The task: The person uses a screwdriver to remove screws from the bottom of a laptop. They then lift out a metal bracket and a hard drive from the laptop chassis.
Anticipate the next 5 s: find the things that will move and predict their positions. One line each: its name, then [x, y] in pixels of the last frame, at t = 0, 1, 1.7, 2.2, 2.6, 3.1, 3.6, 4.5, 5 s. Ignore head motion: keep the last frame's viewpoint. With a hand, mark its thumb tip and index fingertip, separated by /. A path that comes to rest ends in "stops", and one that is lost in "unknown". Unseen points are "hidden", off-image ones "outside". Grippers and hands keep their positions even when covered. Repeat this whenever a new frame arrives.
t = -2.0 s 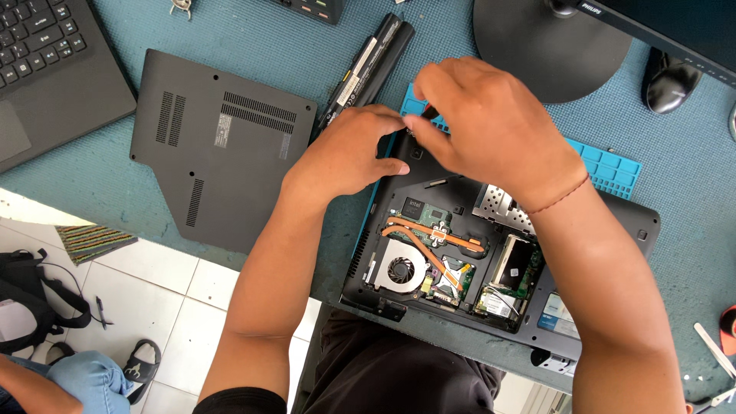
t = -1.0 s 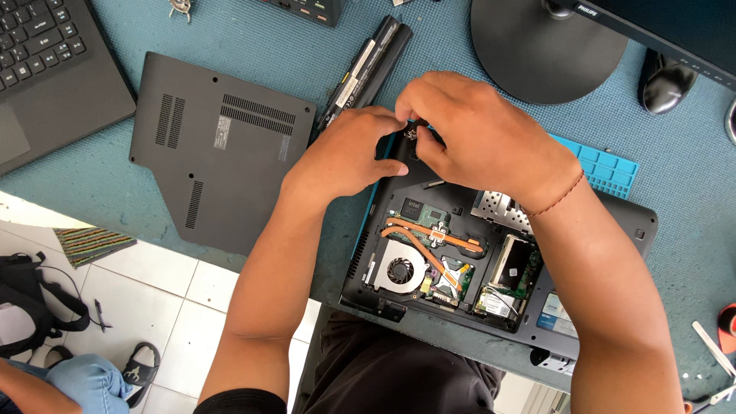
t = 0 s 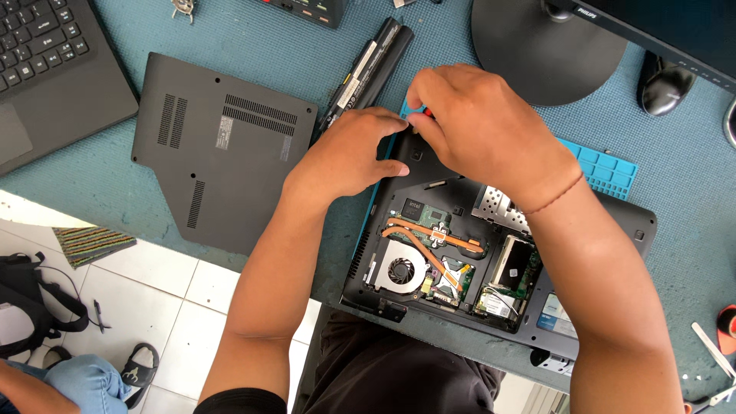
right hand: [422, 114]/[427, 109] [418, 119]/[436, 102] [417, 110]/[437, 97] [423, 116]/[426, 100] [441, 124]/[421, 113] [432, 112]/[429, 106] [409, 107]/[447, 106] [442, 125]/[418, 115] [433, 121]/[423, 110]

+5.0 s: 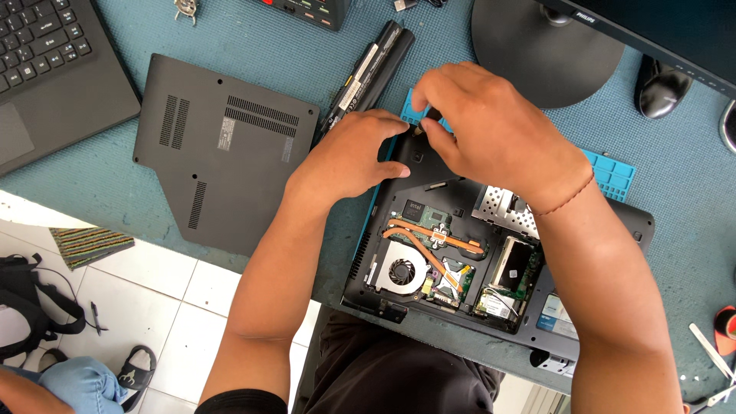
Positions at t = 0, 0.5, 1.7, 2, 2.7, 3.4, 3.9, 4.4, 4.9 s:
black and red screwdriver: [431, 116] [431, 117] [443, 112] [494, 128] [554, 206] [543, 218] [542, 219] [538, 220] [546, 230]
left hand: [406, 172]/[405, 126] [406, 171]/[405, 127] [405, 173]/[405, 125] [424, 172]/[428, 130] [499, 205]/[496, 206] [509, 220]/[511, 222] [508, 219]/[516, 211] [507, 218]/[514, 211] [514, 231]/[516, 230]
right hand: [434, 123]/[425, 112] [431, 117]/[432, 115] [444, 114]/[436, 106] [494, 122]/[513, 103] [571, 208]/[587, 204] [551, 217]/[561, 223] [552, 215]/[557, 222] [550, 218]/[556, 225] [556, 216]/[555, 222]

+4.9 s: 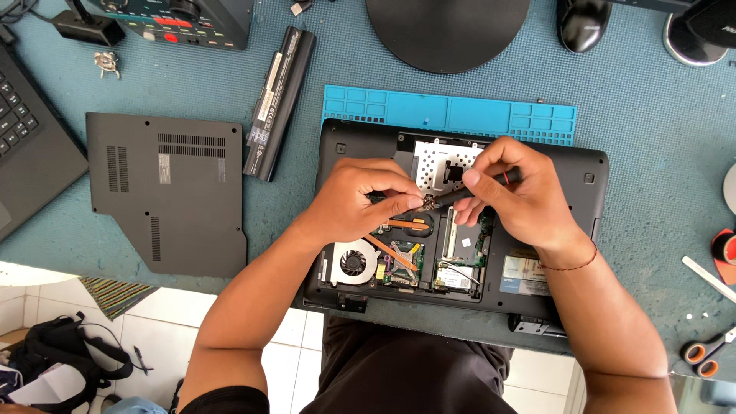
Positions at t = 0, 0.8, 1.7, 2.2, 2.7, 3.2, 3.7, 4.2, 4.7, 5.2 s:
black and red screwdriver: [462, 192] [539, 103] [544, 102] [545, 103] [544, 105] [544, 107] [543, 107] [546, 105] [545, 106] [537, 112]
left hand: [422, 200]/[424, 199] [509, 103]/[491, 114] [470, 111]/[461, 121] [490, 109]/[494, 94] [520, 106]/[520, 111] [521, 106]/[512, 111] [517, 95]/[513, 102] [482, 114]/[484, 112] [516, 112]/[525, 108] [506, 114]/[502, 121]
right hand: [467, 176]/[472, 182] [544, 91]/[545, 102] [555, 88]/[553, 100] [553, 88]/[555, 102] [549, 90]/[551, 103] [550, 89]/[551, 104] [551, 90]/[551, 105] [559, 88]/[558, 104] [555, 101]/[555, 103] [541, 103]/[545, 110]

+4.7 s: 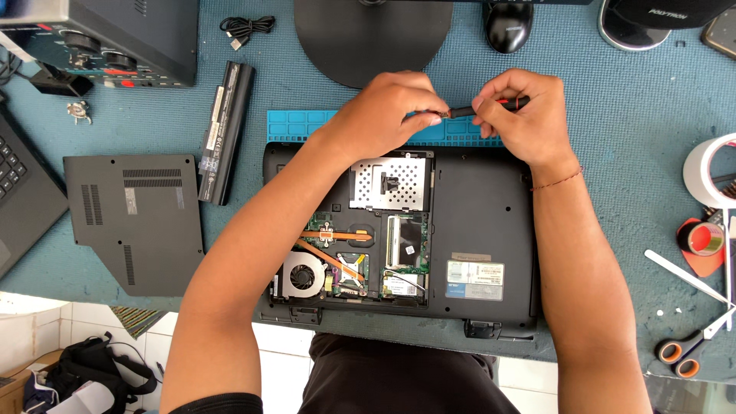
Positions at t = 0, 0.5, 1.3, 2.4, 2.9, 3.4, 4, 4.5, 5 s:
black and red screwdriver: [471, 110] [465, 117] [475, 109] [476, 104] [497, 92] [490, 95] [483, 99] [448, 131] [453, 124]
left hand: [439, 119]/[449, 115] [432, 122]/[428, 130] [418, 112]/[412, 122] [434, 99]/[427, 110] [415, 102]/[411, 110] [422, 115]/[422, 122] [370, 125]/[370, 134] [355, 133]/[351, 142] [201, 120]/[199, 121]
right hand: [482, 104]/[479, 107] [468, 108]/[471, 114] [488, 100]/[484, 105] [485, 92]/[482, 102] [509, 83]/[510, 95] [502, 84]/[501, 97] [498, 89]/[493, 96] [447, 131]/[453, 126] [462, 126]/[459, 122]

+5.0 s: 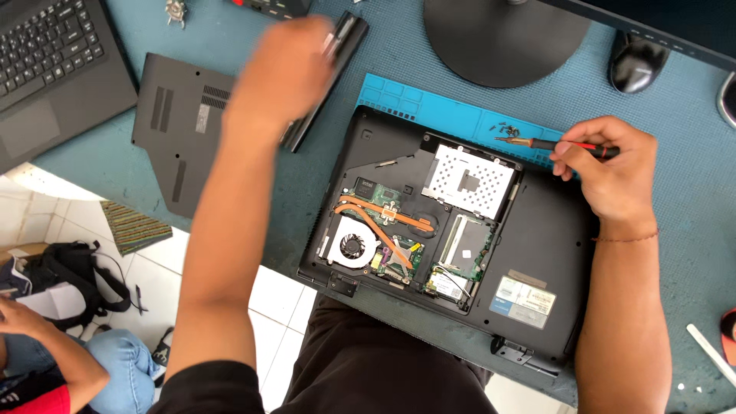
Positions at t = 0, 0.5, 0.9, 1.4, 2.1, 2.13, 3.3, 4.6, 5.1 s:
black and red screwdriver: [557, 145] [553, 140] [525, 142] [507, 123] [487, 134] [487, 135] [480, 138] stops
left hand: [308, 60]/[308, 61] [442, 109]/[423, 126] [453, 173]/[484, 120] [437, 163]/[476, 131] [438, 180]/[470, 135] [438, 180]/[469, 136] [441, 181]/[458, 146] stops
right hand: [563, 149]/[565, 144] [553, 146]/[567, 134] [525, 143]/[547, 132] [507, 120]/[520, 105] [488, 128]/[502, 128] [487, 128]/[501, 128] [477, 133]/[485, 129] [476, 121]/[491, 124] [472, 117]/[487, 130]

